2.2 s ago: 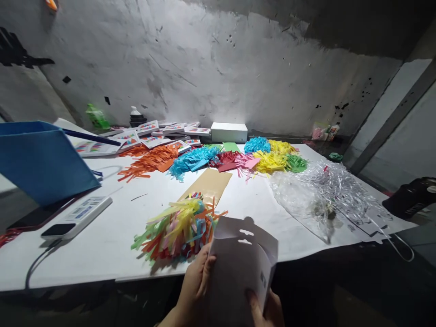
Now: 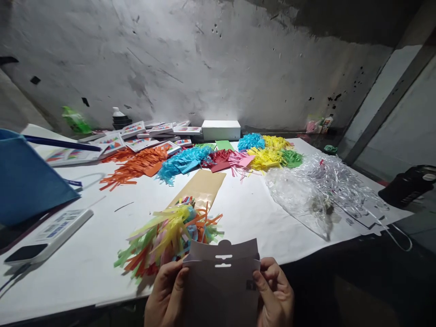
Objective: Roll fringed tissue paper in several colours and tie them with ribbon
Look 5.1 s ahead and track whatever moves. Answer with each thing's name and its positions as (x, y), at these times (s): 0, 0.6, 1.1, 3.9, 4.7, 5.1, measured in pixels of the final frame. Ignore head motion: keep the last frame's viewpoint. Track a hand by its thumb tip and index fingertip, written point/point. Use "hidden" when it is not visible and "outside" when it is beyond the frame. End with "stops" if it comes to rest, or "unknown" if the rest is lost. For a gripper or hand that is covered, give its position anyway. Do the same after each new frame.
white printed packaging box: (221, 291) (220, 289) (223, 288) (234, 285) (233, 288) (219, 297)
left hand: (186, 271)/(186, 267) (186, 268)/(185, 265) (188, 269)/(186, 265) (204, 273)/(206, 275) (205, 269)/(205, 279) (197, 272)/(207, 263)
right hand: (257, 270)/(264, 284) (256, 267)/(257, 274) (256, 264)/(257, 268) unknown

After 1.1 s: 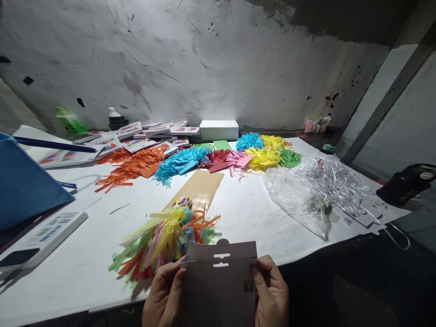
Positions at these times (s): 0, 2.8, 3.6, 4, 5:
white printed packaging box: (219, 291) (230, 288) (229, 292) (215, 301) (209, 315)
left hand: (184, 272)/(182, 268) (200, 276)/(202, 278) (201, 273)/(201, 282) (192, 275)/(203, 267) (202, 274)/(214, 272)

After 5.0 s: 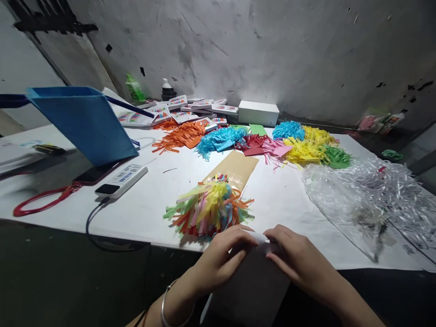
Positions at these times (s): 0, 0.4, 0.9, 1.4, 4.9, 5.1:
white printed packaging box: (251, 286) (249, 287) (255, 287) (251, 279) hidden (232, 249)
glossy brown sticker sheet: (234, 170) (234, 170) (234, 170) (234, 170) (284, 202) (289, 207)
left hand: (246, 248)/(258, 251) (246, 245)/(259, 246) (251, 247)/(258, 226) (244, 229)/(251, 233) (257, 226)/(260, 224) (268, 230)/(268, 226)
right hand: (273, 253)/(261, 242) (272, 251)/(259, 239) (270, 256)/(280, 265) (286, 245)/(275, 253) (288, 237)/(282, 221) (289, 244)/(286, 230)

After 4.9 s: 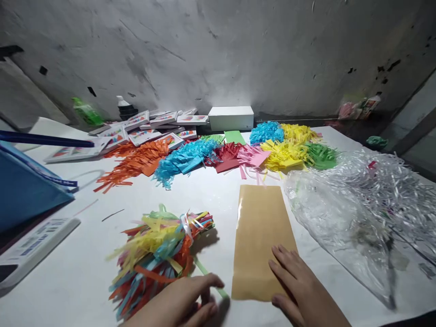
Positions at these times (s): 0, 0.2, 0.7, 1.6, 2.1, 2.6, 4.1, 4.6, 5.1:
glossy brown sticker sheet: (263, 241) (267, 255) (270, 279) (264, 302) (267, 317) (258, 321) (246, 299) (249, 297) (248, 294)
left hand: (221, 303)/(231, 287) (235, 309)/(241, 290) outside outside outside outside outside outside outside
right hand: (277, 287)/(267, 262) (277, 308)/(272, 283) outside/(271, 321) outside/(271, 305) outside/(317, 283) outside/(297, 304) (269, 324)/outside (267, 322)/outside (262, 319)/(255, 326)

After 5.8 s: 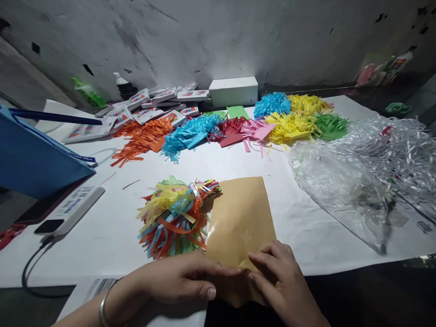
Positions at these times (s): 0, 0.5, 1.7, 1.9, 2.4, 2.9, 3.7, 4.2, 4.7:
glossy brown sticker sheet: (241, 236) (243, 239) (238, 251) (237, 253) (235, 253) (234, 248) (236, 248) (242, 245) (245, 227)
left hand: (217, 302)/(245, 275) (213, 315)/(239, 286) (208, 314)/(234, 288) (209, 319)/(232, 292) (208, 316)/(226, 292) (203, 312)/(224, 294) (202, 310)/(225, 290) (215, 299)/(233, 271) (219, 264)/(217, 218)
right hand: (255, 271)/(249, 264) (255, 273)/(250, 282) (255, 282)/(250, 274) (255, 284)/(248, 273) (246, 280)/(236, 275) (243, 281)/(231, 282) (249, 291)/(235, 286) (283, 299)/(282, 305) outside/(255, 269)

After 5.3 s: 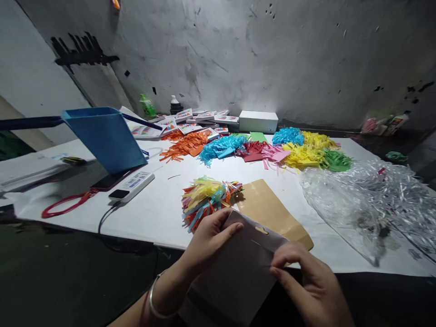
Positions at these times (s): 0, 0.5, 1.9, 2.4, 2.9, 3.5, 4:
white printed packaging box: (232, 274) (229, 273) (204, 235) (129, 204) (150, 210) (156, 203) (154, 202)
multicoloured tissue tassel bundle: (206, 200) (206, 200) (206, 200) (206, 200) (204, 207) (233, 226) (216, 239)
small clear round sticker: (267, 261) (254, 248) hidden hidden hidden hidden hidden
left hand: (243, 222)/(241, 225) (244, 226)/(241, 231) (168, 192)/(173, 190) unknown
right hand: (278, 265)/(279, 274) (262, 248)/(263, 258) unknown

